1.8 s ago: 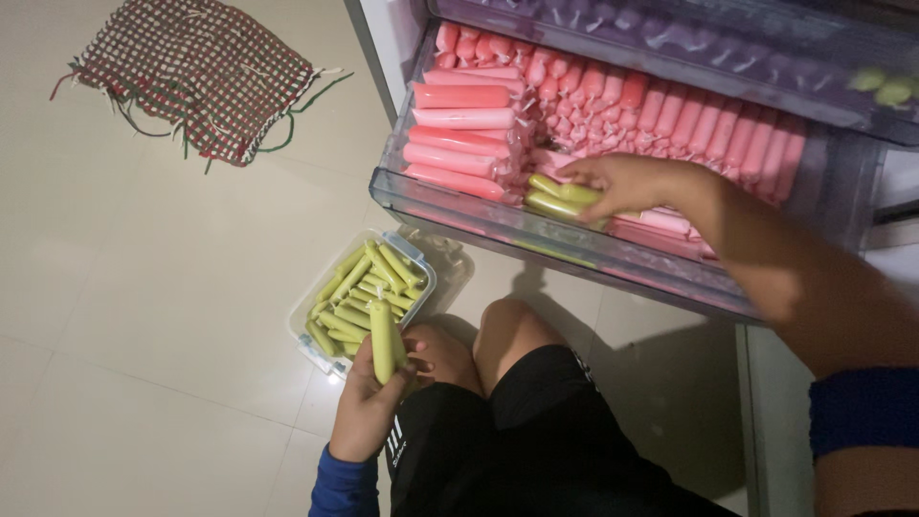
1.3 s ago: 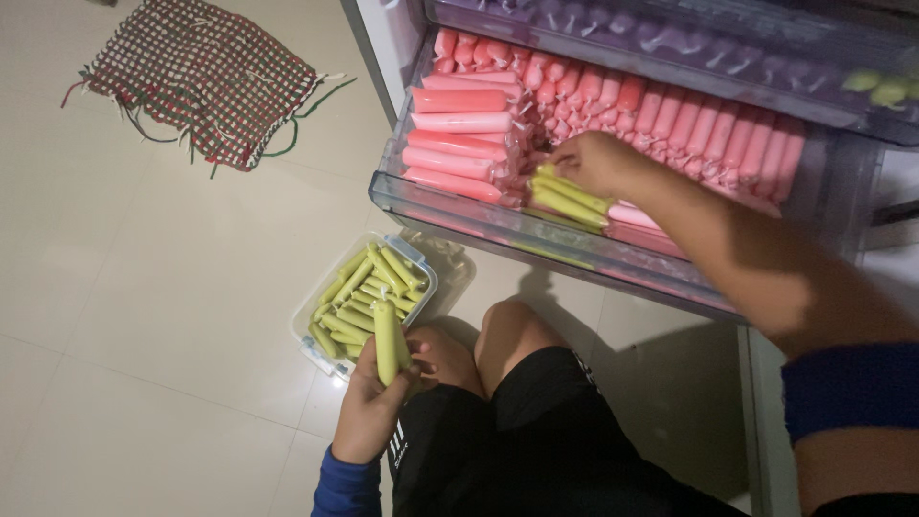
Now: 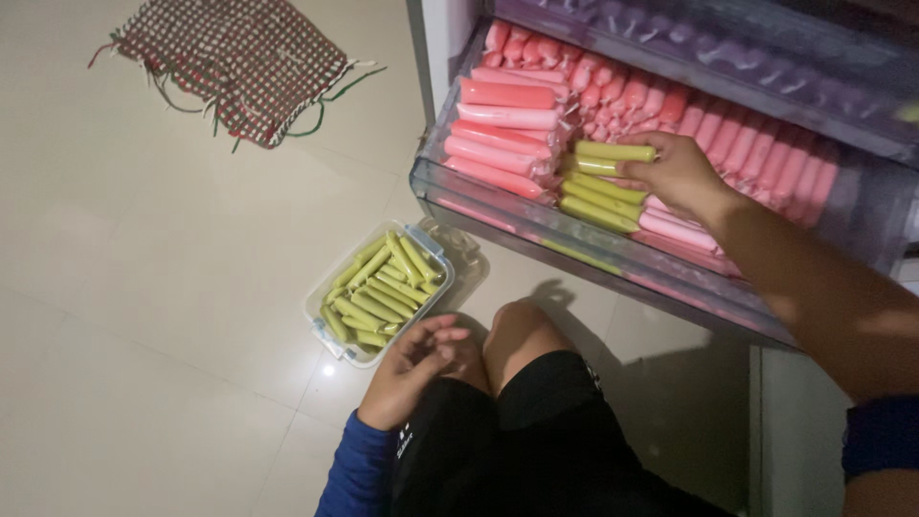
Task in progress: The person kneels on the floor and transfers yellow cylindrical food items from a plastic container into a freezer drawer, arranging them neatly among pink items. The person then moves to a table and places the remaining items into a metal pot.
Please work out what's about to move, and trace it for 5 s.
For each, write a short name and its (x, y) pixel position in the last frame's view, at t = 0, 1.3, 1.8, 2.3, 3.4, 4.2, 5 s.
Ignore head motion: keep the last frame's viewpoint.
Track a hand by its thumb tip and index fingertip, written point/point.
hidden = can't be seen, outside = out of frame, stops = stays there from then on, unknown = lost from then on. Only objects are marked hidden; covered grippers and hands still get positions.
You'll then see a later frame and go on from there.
bunch of yellow ice pops: hidden hidden (412, 273) (402, 275) (394, 288) (624, 175) (596, 183)
bunch of yellow ice pops: hidden hidden hidden (359, 304) (355, 304) (398, 325) (418, 324)
left hand: (446, 350)/(454, 319) (358, 317)/(348, 314) (355, 317)/(333, 301) (375, 302)/(360, 315) (368, 301)/(356, 295) (390, 328)/(399, 298) (414, 325)/(418, 301)
right hand: (616, 163)/(611, 141) (401, 273)/(411, 247) (414, 288)/(421, 259) (400, 298)/(420, 268) (387, 318)/(392, 295) (638, 213)/(637, 183) (607, 216)/(601, 195)

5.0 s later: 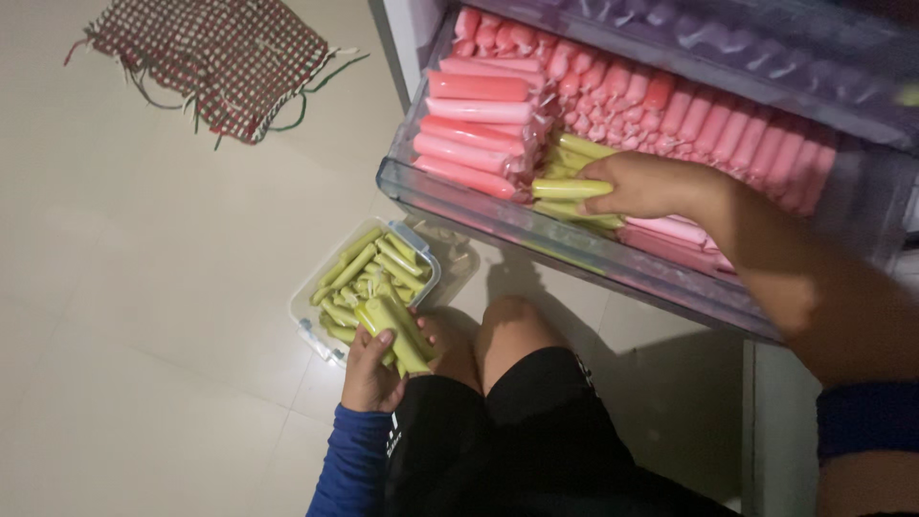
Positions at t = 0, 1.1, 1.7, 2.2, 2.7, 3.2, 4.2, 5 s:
bunch of yellow ice pops: (577, 178) (574, 190) (583, 203) (583, 203) hidden hidden hidden hidden
bunch of yellow ice pops: (393, 330) (423, 322) (618, 148) (606, 158) (595, 148) (587, 149) (587, 159) (587, 159)
left hand: (388, 332)/(394, 306) (424, 327)/(423, 287) (578, 160)/(617, 110) (578, 140)/(573, 143) (578, 171)/(571, 171) (599, 220)/(576, 206) (429, 407)/(424, 379) (385, 407)/(377, 378)
right hand: (588, 213)/(584, 189) (592, 193)/(574, 180) (653, 138)/(630, 157) (640, 179)/(633, 167) (636, 176)/(624, 154) (624, 149)/(610, 126) (639, 180)/(646, 181) (651, 208)/(658, 215)

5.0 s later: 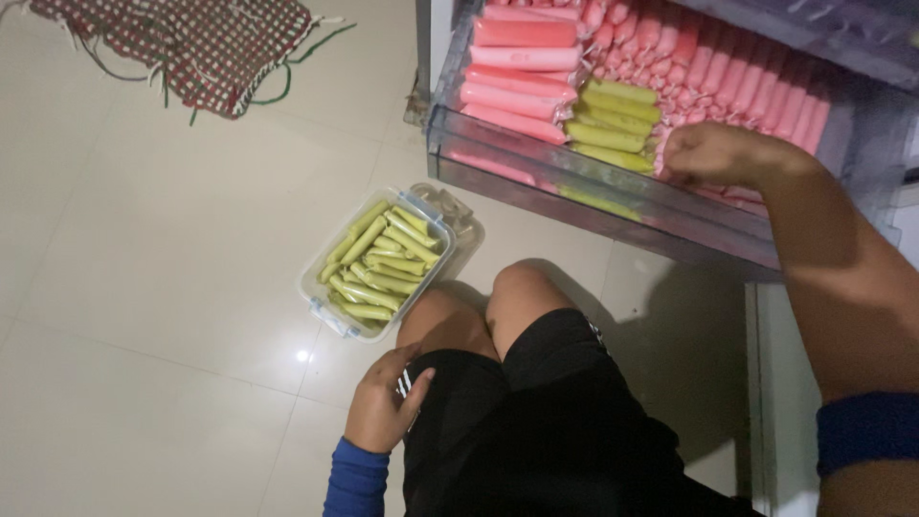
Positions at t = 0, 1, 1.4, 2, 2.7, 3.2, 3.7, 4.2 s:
bunch of yellow ice pops: hidden hidden hidden hidden hidden (388, 241) (433, 231) (681, 99)
left hand: (429, 372)/(416, 344) (397, 265)/(395, 230) (400, 264)/(393, 230) (384, 262)/(382, 231) (411, 241)/(403, 234) (402, 255)/(398, 260) (421, 255)/(418, 213) (651, 111)/(669, 67)
right hand: (669, 164)/(673, 172) (510, 322)/(503, 313) (510, 313)/(509, 306) (516, 311)/(512, 304) (516, 307)/(513, 301) (508, 306)/(508, 300) (512, 313)/(505, 305) (718, 112)/(703, 102)

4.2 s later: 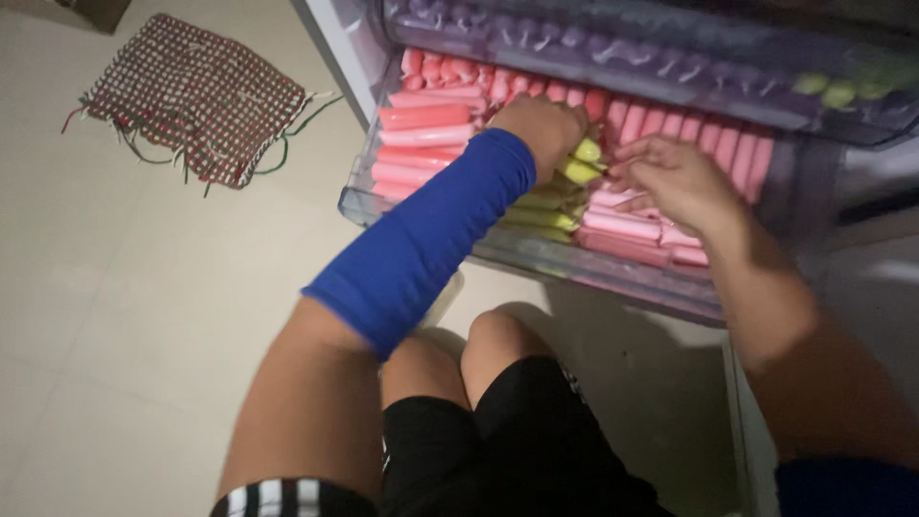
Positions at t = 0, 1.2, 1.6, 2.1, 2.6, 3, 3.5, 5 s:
bunch of yellow ice pops: (582, 159) (550, 160) (562, 158) (544, 161) (549, 166) (552, 164) (537, 171) (537, 171)
left hand: (562, 170)/(573, 129) (509, 181)/(502, 179) (520, 151)/(513, 153) (503, 128)/(497, 131) (531, 181)/(523, 186) (538, 182)/(535, 185) (486, 147)/(490, 138) (334, 333)/(331, 314)
right hand: (628, 166)/(617, 156) (584, 193)/(583, 190) (588, 173)/(591, 144) (571, 172)/(577, 142) (578, 200)/(580, 192) (596, 203)/(596, 196) (548, 228)/(543, 216) (358, 296)/(340, 285)

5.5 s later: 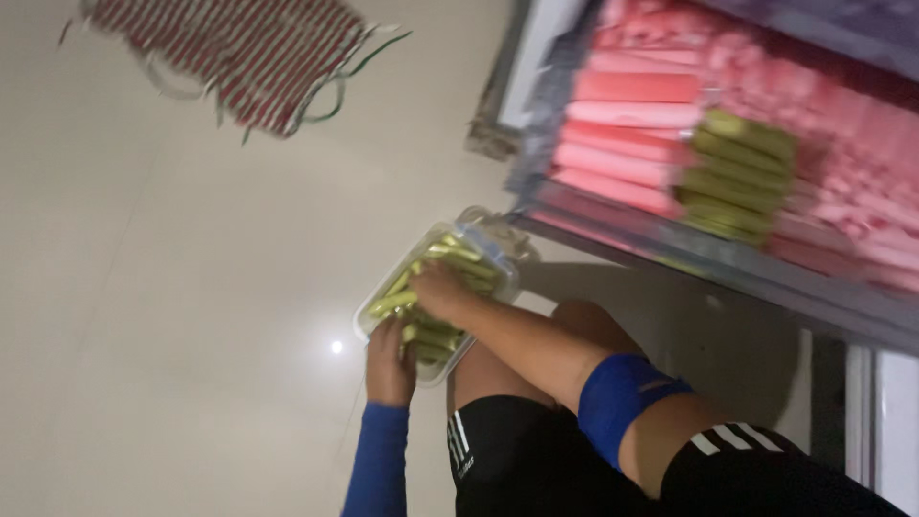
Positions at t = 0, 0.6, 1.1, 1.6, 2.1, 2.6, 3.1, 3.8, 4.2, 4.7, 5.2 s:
bunch of yellow ice pops: (401, 293) (574, 359) (768, 115) (766, 179) (733, 215) (729, 170) stops
yellow ice pop: hidden hidden hidden hidden hidden hidden hidden (430, 292) (451, 274) (771, 232) (741, 201)
left hand: (409, 344)/(403, 316) (512, 349)/(500, 315) (524, 385)/(508, 352) (520, 387)/(506, 353) (519, 395)/(503, 361) (500, 389)/(484, 356) (464, 388)/(444, 364) (436, 329)/(433, 296) (461, 318)/(458, 297) (443, 314)/(439, 289) (432, 305)/(431, 280)
right hand: (421, 297)/(417, 284) (594, 371)/(582, 343) (779, 143)/(793, 106) (804, 218)/(800, 191) (734, 246)/(719, 221) (764, 210)/(764, 194) (755, 220)/(750, 215) (442, 283)/(449, 264) (473, 285)/(472, 280) (818, 281)/(813, 257) (771, 231)/(753, 194)

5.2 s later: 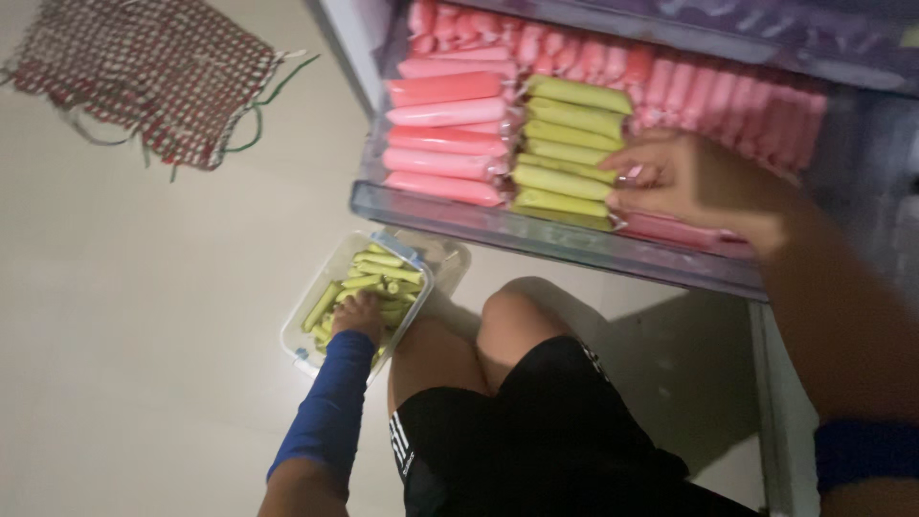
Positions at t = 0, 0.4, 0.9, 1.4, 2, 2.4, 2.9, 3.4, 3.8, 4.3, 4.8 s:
bunch of yellow ice pops: hidden (359, 309) (359, 315) (853, 189) (700, 185) (688, 162) (725, 180) (665, 178) stops
left hand: (375, 314)/(372, 289) (377, 340)/(373, 313) (347, 336)/(341, 308) (751, 224)/(800, 137) (632, 175)/(642, 152) (716, 225)/(738, 215) (621, 180)/(656, 136) (414, 378)/(419, 357) (400, 409)/(397, 394) (429, 402)/(426, 388) (422, 402)/(416, 387)
right hand: (619, 205)/(605, 171) (742, 255)/(725, 222) (610, 339)/(621, 308) (596, 336)/(619, 305) (614, 316)/(629, 302) (612, 317)/(623, 300) (591, 353)/(587, 326) (666, 193)/(671, 159) (731, 170)/(728, 147) (707, 164)/(698, 140) (708, 166)/(716, 148)

